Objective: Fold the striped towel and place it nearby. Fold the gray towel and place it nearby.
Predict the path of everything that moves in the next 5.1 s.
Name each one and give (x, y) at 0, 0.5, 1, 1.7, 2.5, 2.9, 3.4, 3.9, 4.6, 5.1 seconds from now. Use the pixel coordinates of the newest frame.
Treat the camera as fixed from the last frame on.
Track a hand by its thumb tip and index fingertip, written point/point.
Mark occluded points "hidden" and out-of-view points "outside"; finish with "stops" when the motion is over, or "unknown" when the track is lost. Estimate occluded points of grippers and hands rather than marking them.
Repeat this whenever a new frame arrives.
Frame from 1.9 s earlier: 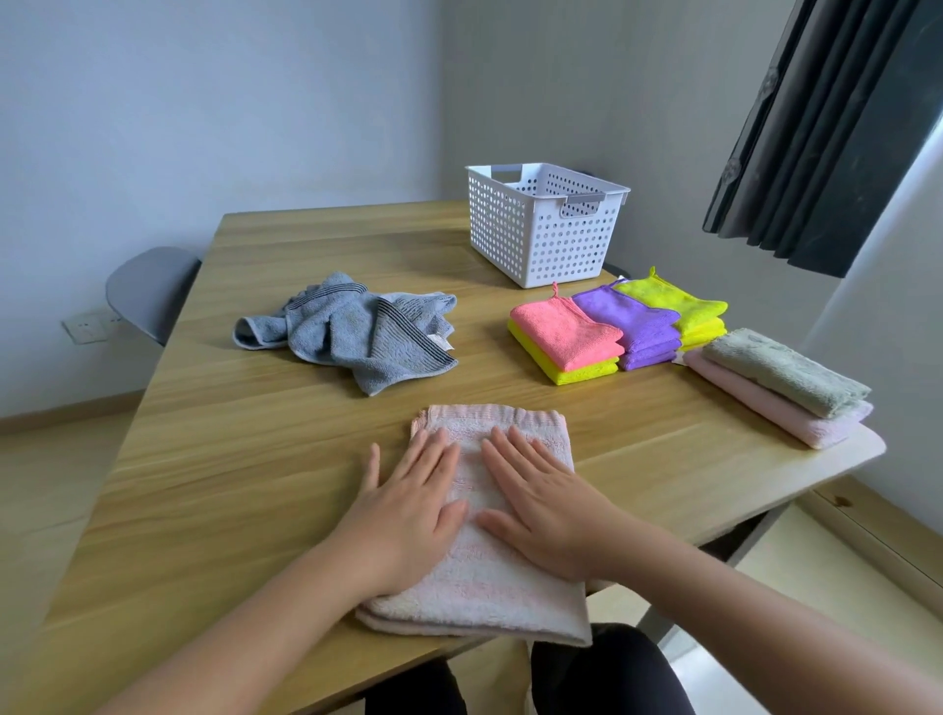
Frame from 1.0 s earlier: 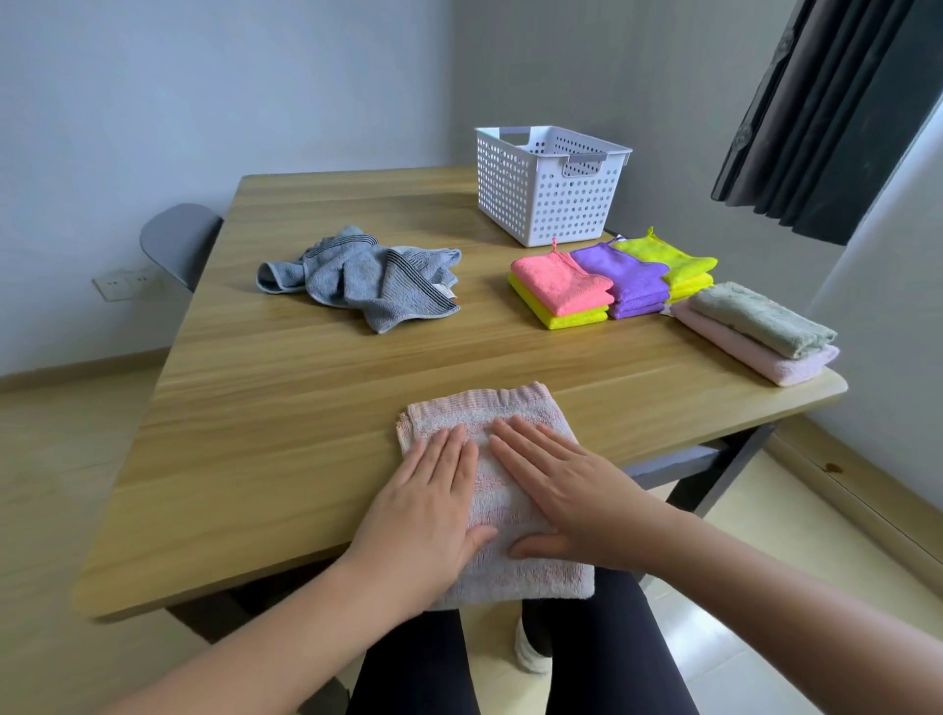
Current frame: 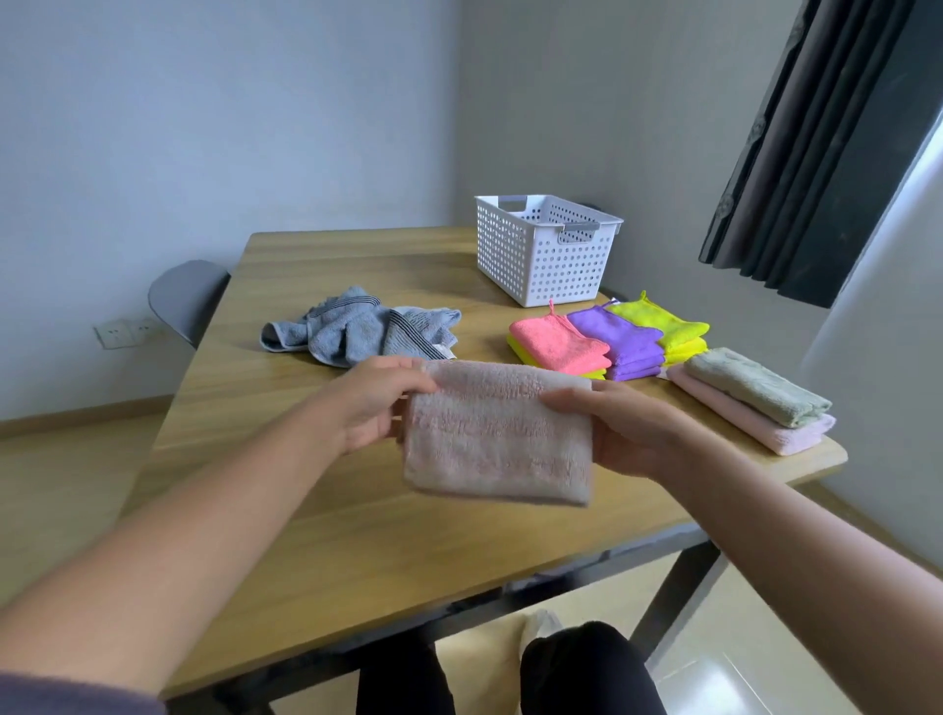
pale pink striped towel: (498, 432) (495, 455) (479, 463) (578, 439) (662, 423) (684, 415) stops
gray towel: (364, 329) (364, 329) (364, 329) (364, 329) (364, 329) (364, 329) (380, 344) (382, 365) (442, 325) (421, 492)
left hand: (439, 392)/(437, 381) (443, 394)/(429, 399) (429, 396)/(444, 403) (450, 427)/(457, 398) (451, 426)/(458, 398) (438, 424)/(446, 402) (428, 398)/(423, 410) (423, 350)/(448, 344) (320, 126)/(319, 129) (357, 367)/(347, 379)
right hand: (532, 413)/(521, 397) (534, 431)/(553, 397) (469, 442)/(458, 417) (564, 433)/(555, 397) (639, 416)/(634, 381) (615, 396)/(611, 360) (446, 370)/(457, 354) (467, 351)/(460, 345) (633, 132)/(617, 126) (528, 356)/(525, 362)

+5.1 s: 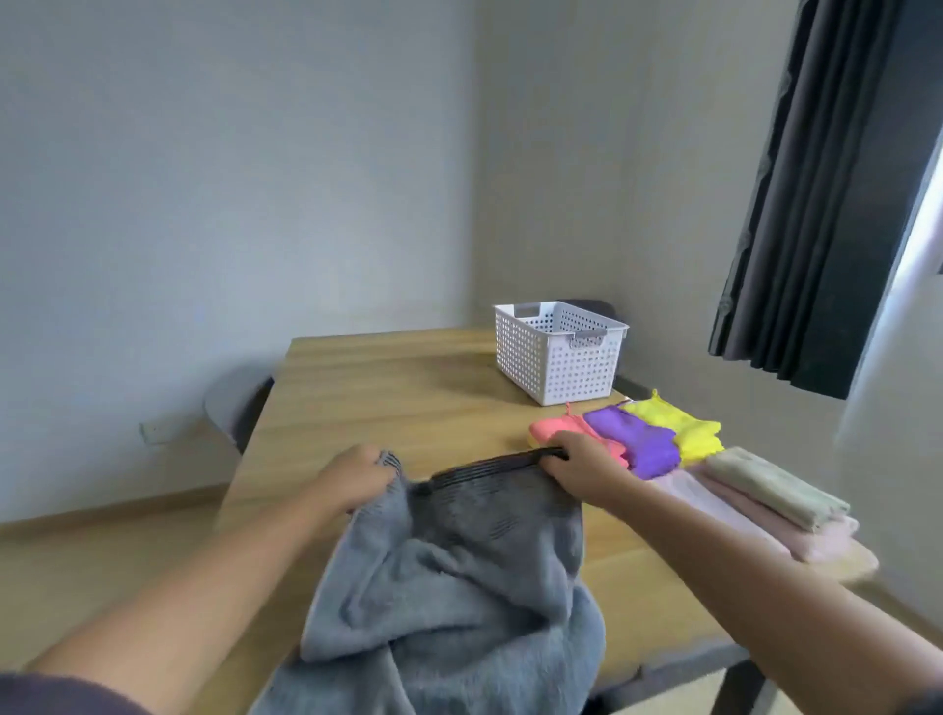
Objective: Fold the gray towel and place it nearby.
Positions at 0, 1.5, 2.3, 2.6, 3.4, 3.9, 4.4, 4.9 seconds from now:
gray towel: (449, 597) (441, 443) (451, 556) (451, 531) (448, 480) (460, 536) (437, 510) (441, 526)
left hand: (391, 472)/(384, 485) (366, 412)/(370, 426) (389, 476)/(366, 476) (404, 467)/(391, 466) (388, 487)/(381, 494) (368, 454)/(361, 469) (368, 463)/(367, 462) (374, 463)/(376, 454)
right hand: (547, 460)/(544, 465) (511, 413)/(507, 413) (500, 477)/(505, 474) (486, 474)/(491, 472) (515, 474)/(509, 473) (510, 439)/(510, 431) (458, 421)/(460, 423) (469, 447)/(463, 446)

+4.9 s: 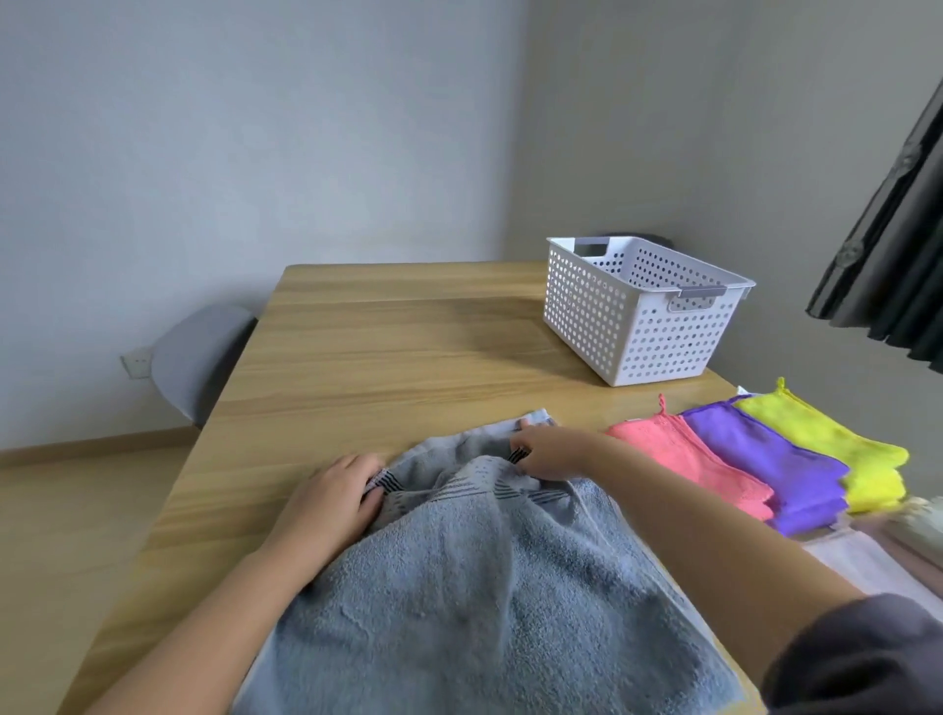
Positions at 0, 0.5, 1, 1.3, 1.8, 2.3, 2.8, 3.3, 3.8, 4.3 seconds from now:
gray towel: (479, 590) outside outside outside outside outside (568, 632) (539, 576) outside outside
left hand: (382, 480)/(384, 464) (357, 624)/(358, 600) (336, 632)/(319, 630) (306, 680)/(296, 681) (373, 590)/(320, 651) (345, 572)/(382, 471) (234, 234)/(254, 235) (43, 358)/(9, 395) outside (259, 661)/(261, 665)
right hand: (519, 459)/(507, 451) (617, 615)/(634, 628) (613, 599)/(626, 579) (675, 610)/(736, 634) outside outside (922, 243)/outside outside/(924, 380) (737, 691)/(754, 712) (676, 611)/(692, 618)

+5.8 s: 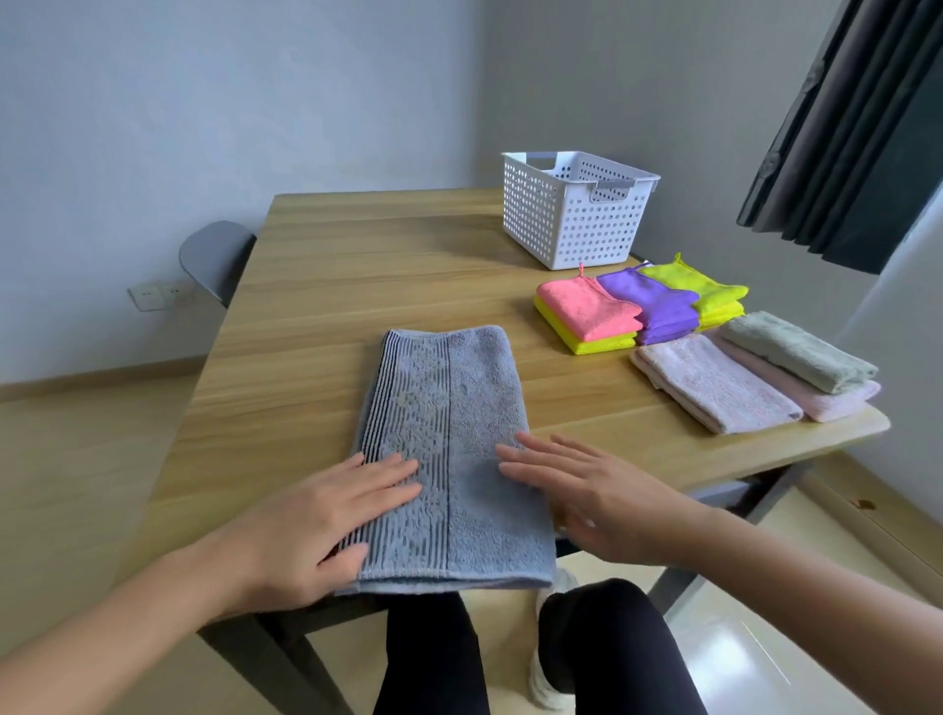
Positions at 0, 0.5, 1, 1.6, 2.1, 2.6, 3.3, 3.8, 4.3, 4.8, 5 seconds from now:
gray towel: (449, 457) (450, 423) (445, 410) (445, 395) (447, 438) (446, 434) (628, 405) (613, 395) (636, 400) stops
left hand: (377, 544)/(426, 482) (397, 496)/(416, 473) (399, 402)/(369, 371) (396, 329)/(392, 314) (364, 476)/(393, 473) (417, 482)/(443, 396) (617, 347)/(600, 323) (541, 376)/(520, 343) (465, 386)/(456, 352) (459, 397)/(447, 365) (460, 399)/(447, 373)
right hand: (566, 502)/(499, 457) (528, 480)/(521, 488) (502, 391)/(518, 366) (487, 326)/(476, 315) (530, 436)/(515, 446) (490, 487)/(470, 411) (662, 395)/(667, 411) (615, 390)/(622, 354) (477, 391)/(485, 354) (469, 399)/(480, 368) (472, 401)/(482, 376)

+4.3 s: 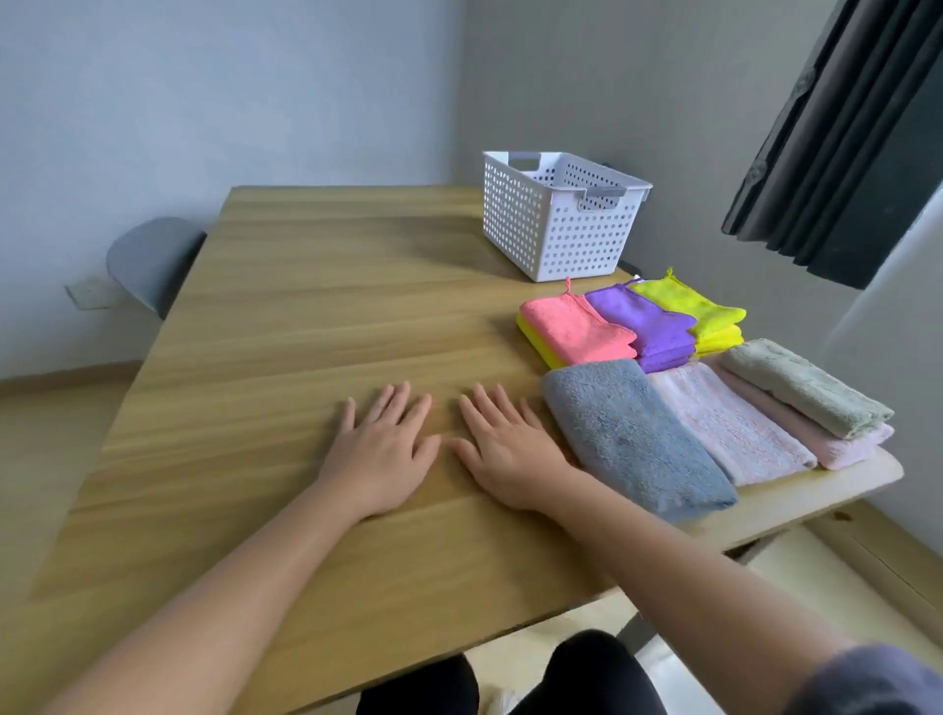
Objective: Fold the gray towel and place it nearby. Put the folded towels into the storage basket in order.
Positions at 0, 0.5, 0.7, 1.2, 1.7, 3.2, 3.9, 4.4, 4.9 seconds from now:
pale pink striped towel: (729, 423) (729, 423) (729, 423) (729, 423) (729, 423) (729, 423) (706, 443) (773, 382) (615, 197)
gray towel: (637, 438) (637, 438) (637, 438) (637, 438) (637, 438) (637, 438) (608, 456) (666, 415) (461, 159)
white perforated storage basket: (563, 215) (563, 215) (563, 215) (563, 215) (531, 153) (321, 300) stops
left hand: (438, 432)/(428, 388) (431, 444)/(419, 401) (433, 446)/(419, 410) (492, 253)/(498, 222) (520, 194)/(522, 205) (665, 327)/(670, 314) (595, 407)/(532, 381) (661, 363)/(642, 360) (463, 77)/(458, 89)
right hand: (453, 438)/(463, 391) (444, 446)/(457, 404) (446, 449)/(459, 413) (548, 228)/(554, 201) (565, 191)/(556, 185) (711, 356)/(691, 346) (725, 419)/(750, 397) (768, 340)/(747, 364) (629, 169)/(615, 154)

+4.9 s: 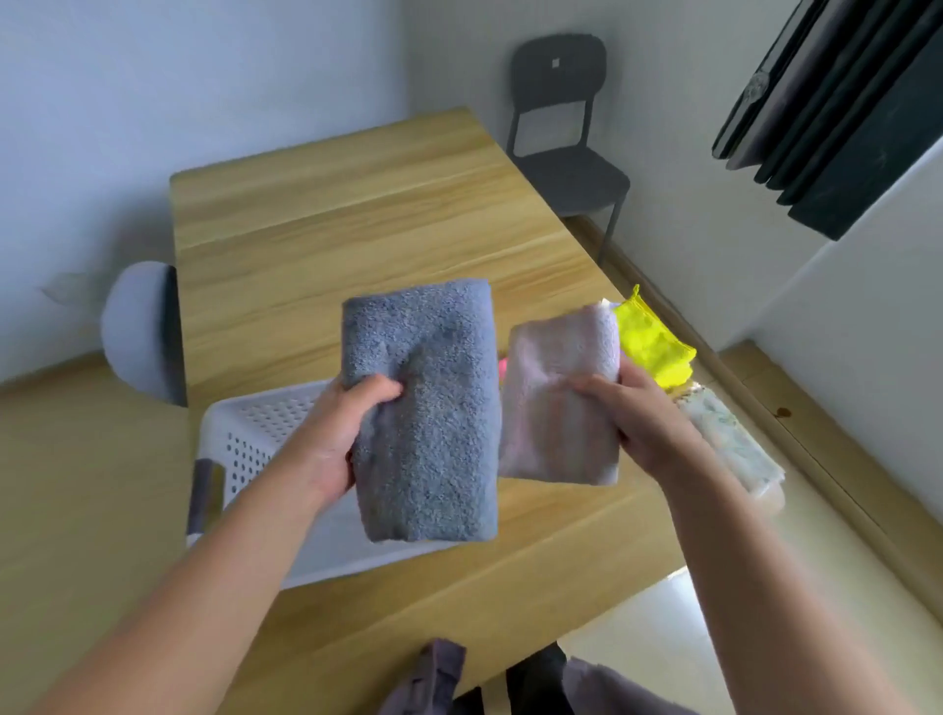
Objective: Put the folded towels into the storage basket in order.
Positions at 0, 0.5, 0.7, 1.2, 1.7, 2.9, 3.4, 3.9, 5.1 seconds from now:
pale pink striped towel: (561, 395) (404, 449) (404, 459) (409, 473) (391, 476) (404, 477) (402, 440) stops
gray towel: (424, 410) (341, 485) (327, 508) (310, 505) (312, 485) stops
stack of folded yellow cloths: (651, 342) (651, 342) (651, 342) (651, 342) (651, 342) (651, 342) (651, 342) (643, 341) (631, 310)
left hand: (416, 392)/(414, 381) (328, 473)/(334, 476) (311, 495)/(297, 501) (356, 512)/(346, 453) (356, 512)/(343, 453) (352, 496)/(330, 456) (547, 335)/(549, 349) (653, 344)/(636, 340) (608, 287)/(618, 298)
right hand: (571, 385)/(560, 366) (414, 436)/(409, 432) (412, 446)/(413, 444) (409, 458)/(409, 446) (388, 454)/(401, 445) (400, 486)/(380, 431) (644, 373)/(631, 361) (675, 339)/(684, 332) (660, 316)/(652, 300)

